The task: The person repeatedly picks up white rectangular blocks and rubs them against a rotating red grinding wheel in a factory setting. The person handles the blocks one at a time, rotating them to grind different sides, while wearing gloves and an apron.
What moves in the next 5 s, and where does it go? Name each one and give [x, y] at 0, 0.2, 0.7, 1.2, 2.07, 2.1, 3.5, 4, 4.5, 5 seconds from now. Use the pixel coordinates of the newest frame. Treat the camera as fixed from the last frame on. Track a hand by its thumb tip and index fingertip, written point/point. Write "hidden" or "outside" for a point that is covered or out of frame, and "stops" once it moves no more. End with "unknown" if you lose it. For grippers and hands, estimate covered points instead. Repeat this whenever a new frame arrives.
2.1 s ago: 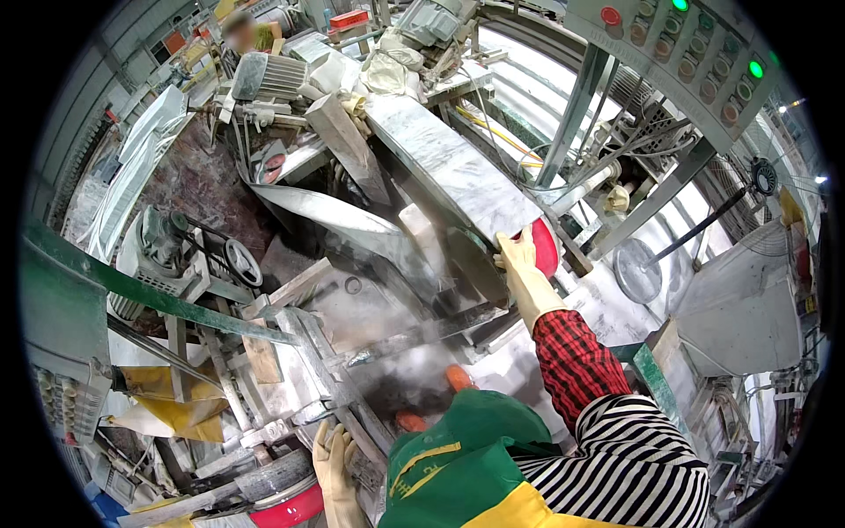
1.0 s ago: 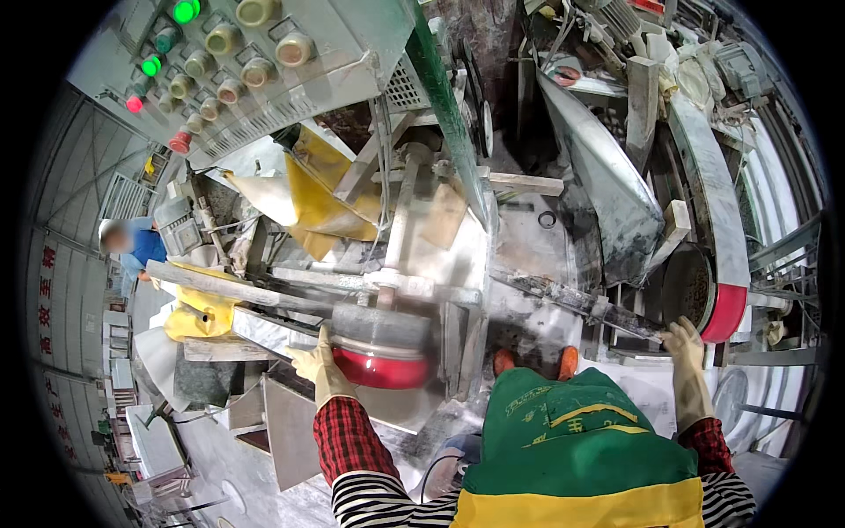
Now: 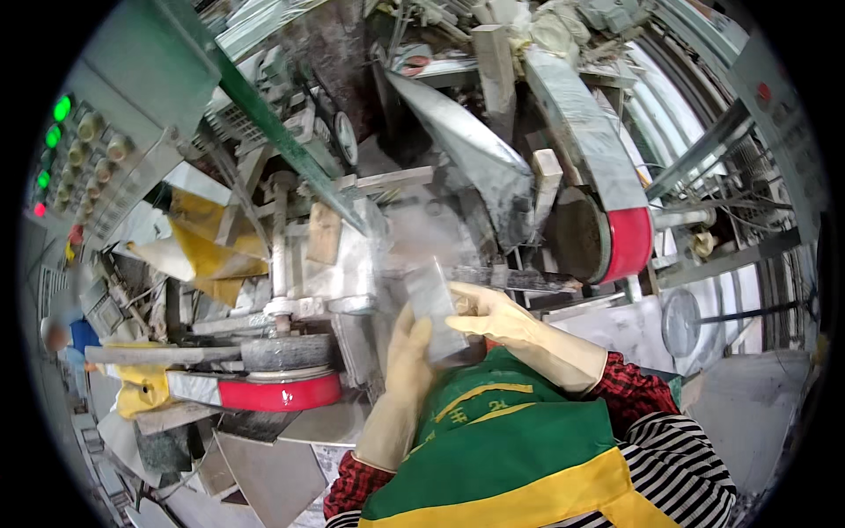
white marble block: [434, 309] [465, 308] [463, 287] [499, 312] [623, 217] [622, 218] hidden hidden hidden hidden
white marble block: hidden hidden hidden hidden hidden hidden [226, 394] [226, 392] [248, 395] [374, 328]
left hand: [428, 321]/[423, 297] [454, 318]/[448, 293] [456, 299]/[443, 272] [460, 269]/[456, 255] [426, 327]/[418, 309] [426, 328]/[418, 310] [277, 378]/[251, 374] [245, 376]/[216, 392] [269, 382]/[242, 398] [385, 358]/[361, 335]
right hand: [453, 320]/[442, 290] [480, 293]/[480, 259] [501, 314]/[493, 277] [520, 330]/[506, 280] [610, 225]/[637, 229] [610, 225]/[638, 229] [552, 321]/[552, 328] [531, 318]/[529, 311] [531, 317]/[529, 310] [456, 314]/[447, 302]

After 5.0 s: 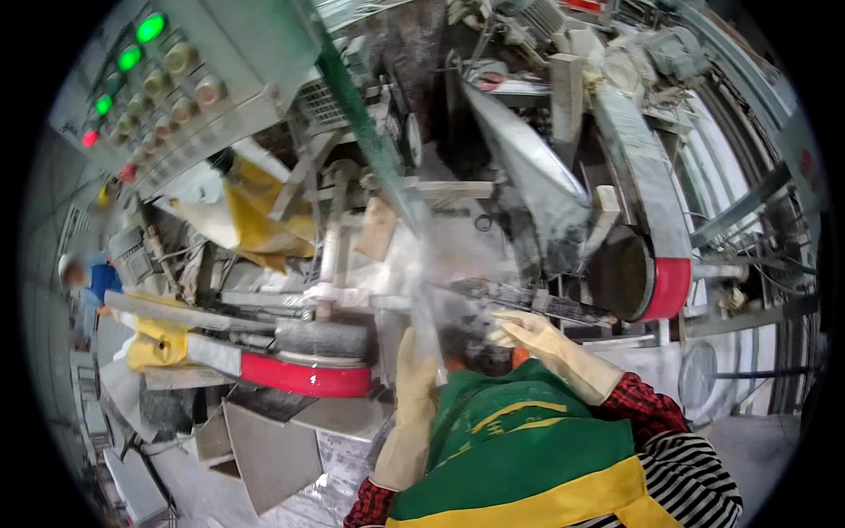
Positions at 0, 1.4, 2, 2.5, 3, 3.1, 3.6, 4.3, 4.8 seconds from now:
white marble block: [425, 330] [547, 329] [657, 273] [662, 262] [661, 260] [663, 256] [663, 256] hidden hidden
left hand: [432, 360]/[409, 334] [525, 280]/[524, 272] [502, 333]/[489, 300] [457, 329]/[446, 311] [409, 320]/[396, 304] [360, 317]/[347, 301] [311, 359]/[283, 349] [313, 359]/[291, 351] [325, 359]/[297, 353]
right hand: [505, 328]/[496, 316] [569, 349]/[559, 308] [649, 284]/[670, 283] [651, 268]/[671, 276] [650, 277]/[668, 274] [645, 270]/[653, 258] [561, 371]/[563, 356] [546, 366]/[544, 350] [551, 369]/[553, 354]

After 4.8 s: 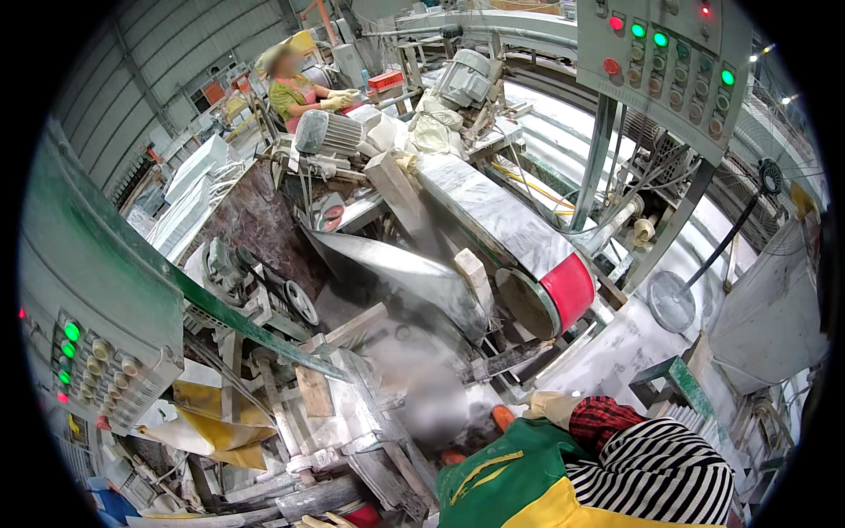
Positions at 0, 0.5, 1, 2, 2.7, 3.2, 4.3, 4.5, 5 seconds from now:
white marble block: hidden hidden hidden [391, 434] [456, 401] [446, 393] [553, 262] [544, 263] hidden
left hand: [327, 513]/[304, 518] [333, 510]/[309, 516] [298, 522]/outside [419, 442]/[375, 426] [449, 416]/[449, 396] [444, 412]/[430, 387] [385, 462]/[373, 454] [383, 467]/[371, 460] [308, 509]/[285, 518]
right hand: [522, 416]/[517, 402] [521, 418]/[516, 405] [524, 415]/[518, 403] [421, 427]/[410, 417] [452, 353]/[456, 361] [466, 405]/[449, 374] [546, 276]/[565, 259] [542, 274]/[554, 272] [531, 322]/[533, 301]

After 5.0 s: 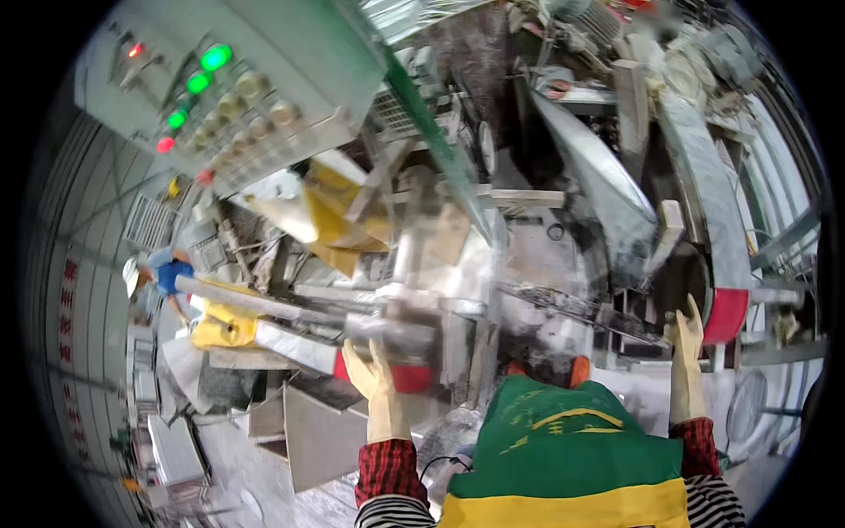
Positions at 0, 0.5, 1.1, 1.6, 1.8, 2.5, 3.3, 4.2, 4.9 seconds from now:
white marble block: [317, 356] [320, 357] [396, 388] [543, 335] [567, 346] [581, 334] [666, 307] [730, 282] [724, 274]
left hand: [374, 344]/[344, 341] [345, 348]/[311, 356] [432, 388]/[390, 386] [538, 353]/[521, 318] [554, 364]/[546, 321] [569, 359]/[550, 293] [601, 381]/[600, 333] [562, 353]/[554, 332] [509, 339]/[501, 323]
right hand: [677, 310]/[688, 293] [665, 361]/[668, 344] [602, 353]/[601, 337] [556, 353]/[560, 310] [581, 306]/[590, 271] [587, 357]/[585, 315] [661, 328]/[666, 303] [716, 286]/[731, 285] [708, 289]/[718, 292]

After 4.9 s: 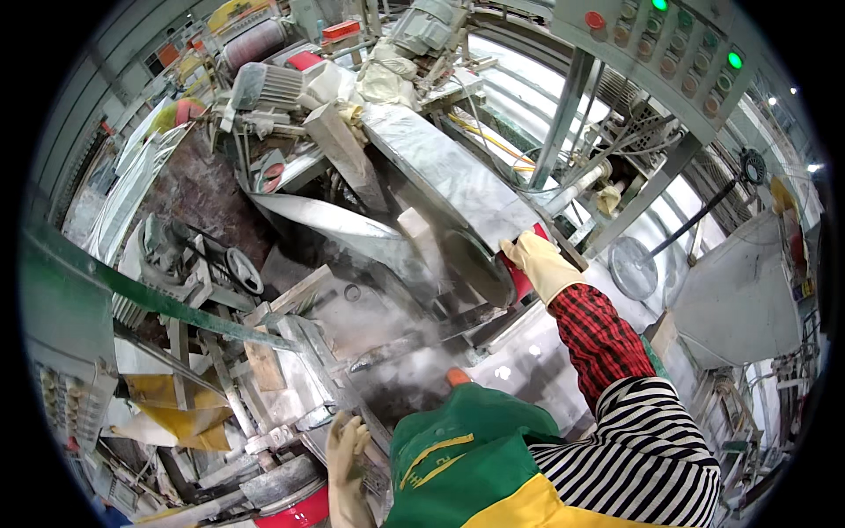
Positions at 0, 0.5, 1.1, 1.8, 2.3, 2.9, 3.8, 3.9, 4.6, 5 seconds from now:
white marble block: hidden hidden hidden [247, 527] [281, 491] [343, 418] [517, 230] stops
left hand: [352, 425]/[340, 413] [289, 484]/[279, 480] [296, 486]/[290, 480] [264, 506]/outside [255, 497]/[241, 516] [364, 428]/[321, 408] [328, 448]/[309, 434] [330, 449]/[311, 434] [328, 441]/[309, 427] [263, 481]/[248, 484]
right hand: [505, 249]/[518, 240] [493, 249]/[512, 213] [488, 240]/[495, 211] [484, 292]/[480, 266] [439, 325]/[437, 300] [392, 387]/[382, 368] [505, 243]/[541, 230] [504, 244]/[540, 231] [507, 245]/[525, 235] [467, 339]/[463, 320]

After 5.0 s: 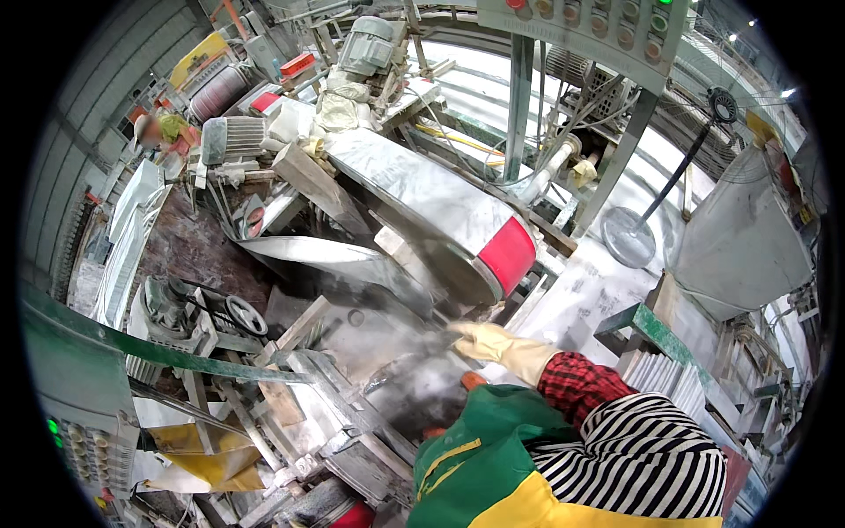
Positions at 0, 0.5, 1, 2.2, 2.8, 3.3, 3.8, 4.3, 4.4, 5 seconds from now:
white marble block: hidden hidden hidden outside outside [353, 423] [398, 411] [386, 396] [391, 395] [411, 366]
left hand: [297, 514]/[284, 519] [329, 525]/outside [320, 521]/outside outside outside [387, 439]/[332, 423] [384, 418]/[386, 396] [389, 410]/[374, 383] [393, 410]/[370, 377] [421, 405]/[381, 372]
right hand: [460, 343]/[454, 326] [503, 378]/[498, 363] [480, 386]/[475, 377] [496, 371]/[486, 362] [479, 371]/[467, 363] [370, 428]/[355, 410] [377, 375]/[389, 377] [411, 405]/[391, 378] [413, 403]/[389, 380] [430, 371]/[413, 355]

